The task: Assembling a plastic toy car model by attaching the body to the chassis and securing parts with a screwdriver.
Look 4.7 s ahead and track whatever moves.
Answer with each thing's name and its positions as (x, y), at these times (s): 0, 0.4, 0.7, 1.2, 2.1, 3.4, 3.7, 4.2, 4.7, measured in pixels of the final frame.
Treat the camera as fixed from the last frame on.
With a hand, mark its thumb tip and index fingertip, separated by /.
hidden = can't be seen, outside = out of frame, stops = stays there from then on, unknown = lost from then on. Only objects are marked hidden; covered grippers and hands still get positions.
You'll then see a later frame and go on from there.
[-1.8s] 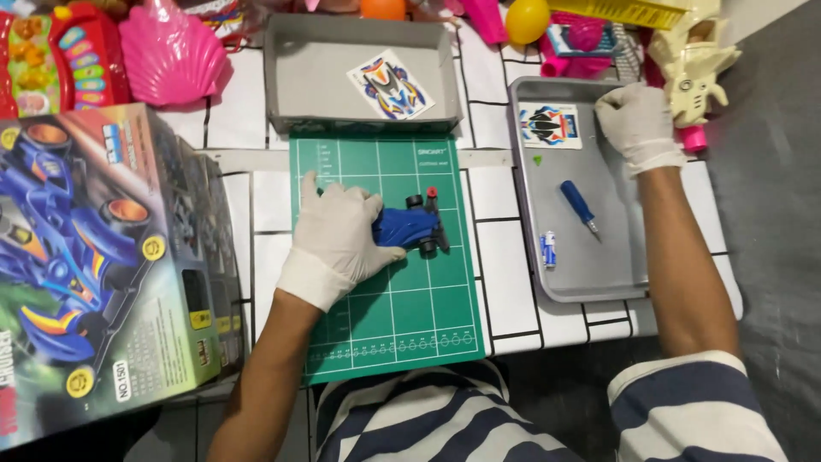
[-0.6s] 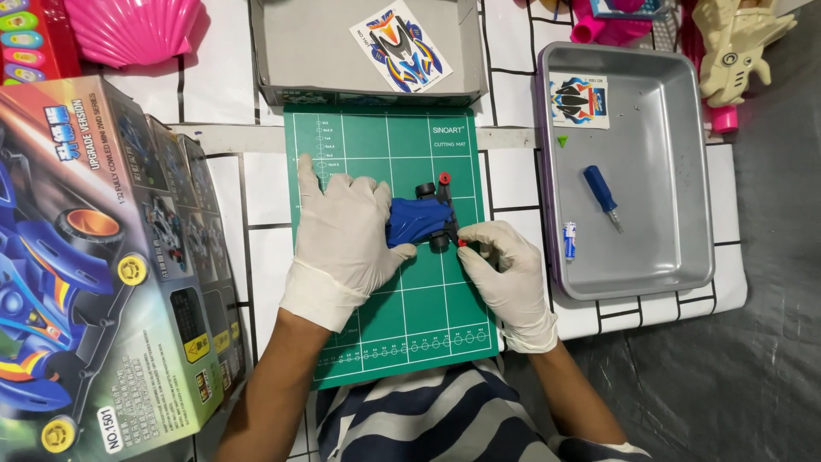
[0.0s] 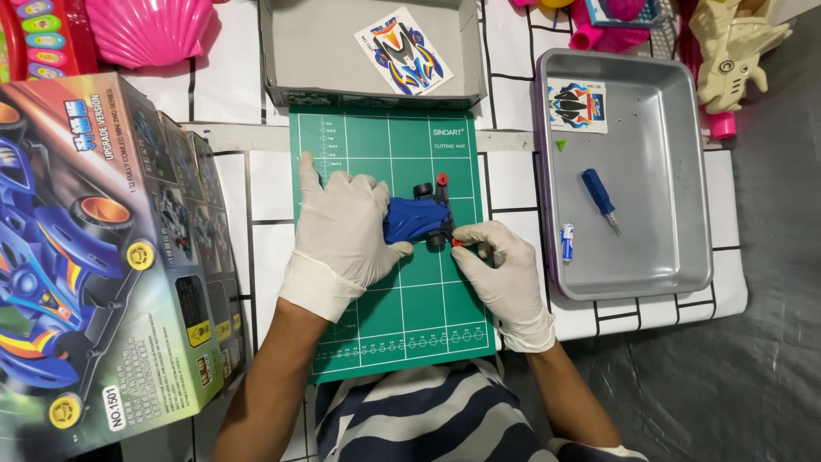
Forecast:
left hand: (403, 253)/(382, 190) (403, 250)/(381, 188) (405, 251)/(382, 189) (406, 251)/(382, 191) (404, 249)/(383, 193) (421, 247)/(388, 207) (431, 260)/(396, 196) (414, 264)/(415, 170) (410, 252)/(404, 191)
right hand: (451, 249)/(453, 236) (458, 240)/(458, 229) (458, 240)/(454, 229) (457, 240)/(449, 228) (466, 250)/(483, 207) (459, 254)/(469, 211) (460, 254)/(466, 217) (458, 251)/(465, 212) (455, 245)/(465, 206)

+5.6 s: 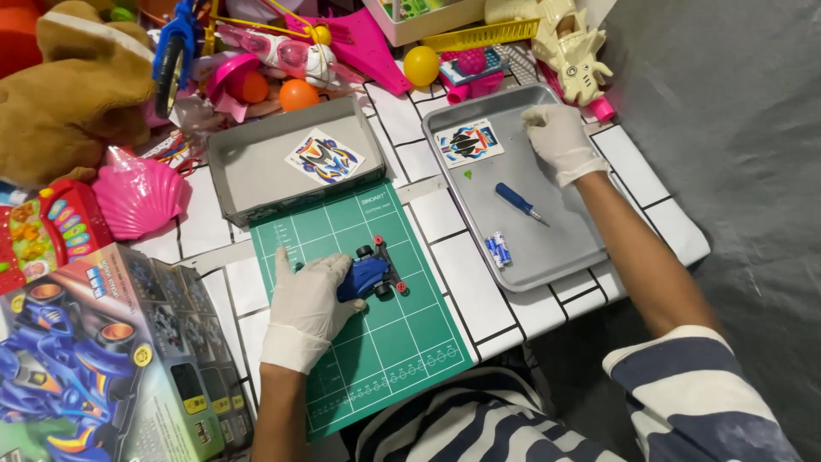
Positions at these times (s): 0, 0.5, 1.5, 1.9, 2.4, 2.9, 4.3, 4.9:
blue toy car: (346, 284) (341, 282) (330, 299) stops
small red guide roller: (402, 286) (402, 286) (364, 349) stops
left hand: (364, 306)/(349, 268) (345, 304)/(347, 276) (336, 305)/(347, 277) (335, 308)/(347, 289) stops
right hand: (531, 130)/(521, 120) (517, 129)/(507, 126) (431, 247)/(419, 243) (395, 287)/(388, 274) (392, 297)/(387, 284) (389, 294)/(385, 292) (400, 293)/(377, 289) (398, 291)/(382, 291)

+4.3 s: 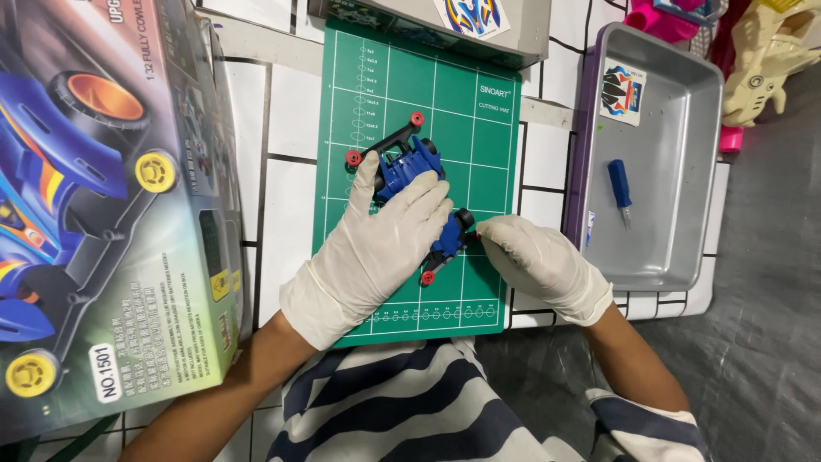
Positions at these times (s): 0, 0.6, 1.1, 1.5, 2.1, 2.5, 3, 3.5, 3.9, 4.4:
left hand: (431, 217)/(448, 206) (427, 216)/(447, 205) (427, 217)/(446, 205) (427, 216)/(446, 204) (428, 229)/(444, 197) (418, 223)/(446, 198) (414, 225)/(453, 202) (409, 225)/(458, 201) (403, 226)/(454, 200) (424, 223)/(454, 201)

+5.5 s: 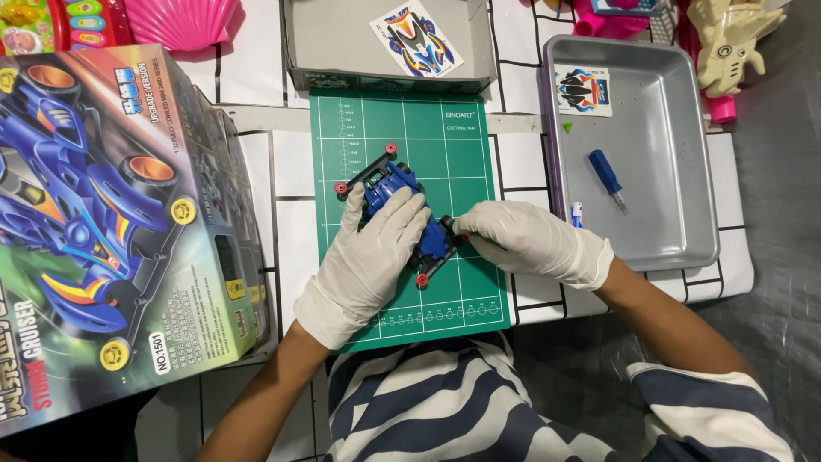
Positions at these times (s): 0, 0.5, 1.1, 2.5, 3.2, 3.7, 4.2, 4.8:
blue toy car: (403, 216) (403, 215) (403, 215) (402, 216) (402, 215) (402, 215) (403, 215) (407, 199)
small red guide roller: (422, 280) (422, 280) (422, 280) (422, 280) (422, 280) (422, 280) (422, 280) (438, 253)
left hand: (402, 238)/(427, 208) (406, 237)/(425, 208) (401, 238)/(425, 209) (405, 237)/(425, 208) (404, 237)/(425, 208) (404, 238)/(424, 208) (397, 239)/(426, 208) (404, 209)/(427, 186)
right hand: (470, 233)/(456, 233) (466, 236)/(462, 236) (478, 233)/(468, 233) (473, 236)/(474, 246) (474, 233)/(460, 230) (472, 234)/(458, 231) (470, 233)/(448, 220) (652, 101)/(643, 93)

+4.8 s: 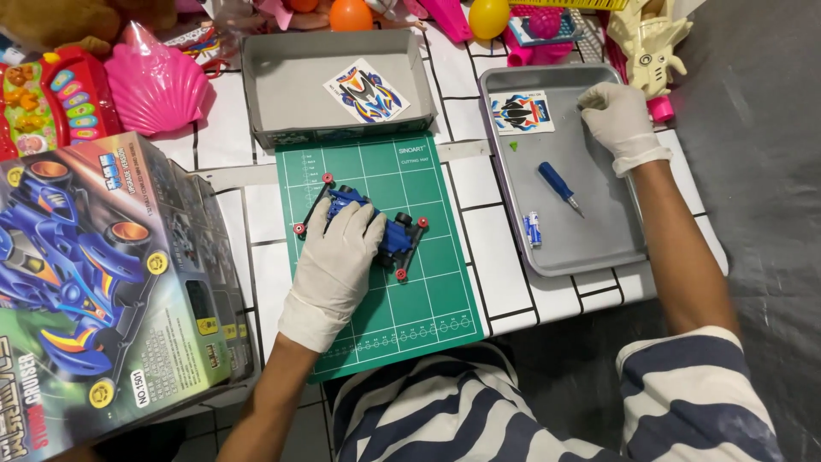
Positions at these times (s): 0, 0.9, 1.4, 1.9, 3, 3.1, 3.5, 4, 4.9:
blue toy car: (363, 228) (361, 212) stops
small red guide roller: (400, 273) (421, 229) stops
left hand: (363, 237)/(379, 214) (388, 235)/(379, 207) (394, 232)/(382, 213) (382, 229)/(374, 208) (384, 233)/(379, 198) (382, 235)/(377, 190) (381, 237)/(372, 193) stops
right hand: (587, 111)/(578, 106) (578, 108)/(564, 104) (526, 143)/(509, 147) (435, 211)/(425, 208) (430, 223)/(428, 218) (420, 227)/(421, 218) (422, 227)/(424, 220) (420, 229)/(426, 229) (434, 230)/(429, 235)

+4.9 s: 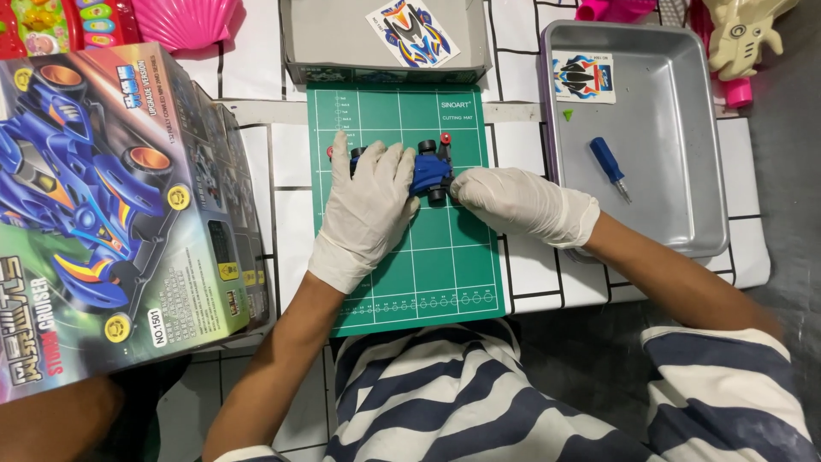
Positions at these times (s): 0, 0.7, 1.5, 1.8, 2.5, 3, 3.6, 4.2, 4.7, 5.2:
blue toy car: (396, 172) (396, 173) (395, 173) (396, 173) (396, 174) (395, 174) (396, 174) (399, 172) (426, 177) (425, 177)
small red guide roller: (458, 199) (458, 199) (458, 199) (458, 199) (458, 199) (458, 199) (458, 199) (458, 199) (419, 238) (416, 237)
left hand: (413, 200)/(411, 150) (413, 200)/(411, 151) (412, 199)/(411, 151) (413, 200)/(411, 151) (412, 200)/(411, 151) (412, 201)/(411, 151) (410, 199)/(412, 149) (405, 189)/(419, 149) (396, 171)/(450, 171) (421, 175)/(374, 205)
right hand: (469, 199)/(463, 204) (462, 201)/(455, 202) (469, 201)/(475, 205) (465, 197)/(465, 204) (459, 196)/(462, 204) (466, 194)/(470, 202) (462, 196)/(461, 202) (554, 142)/(549, 136) (647, 97)/(637, 85) (642, 89)/(626, 81)

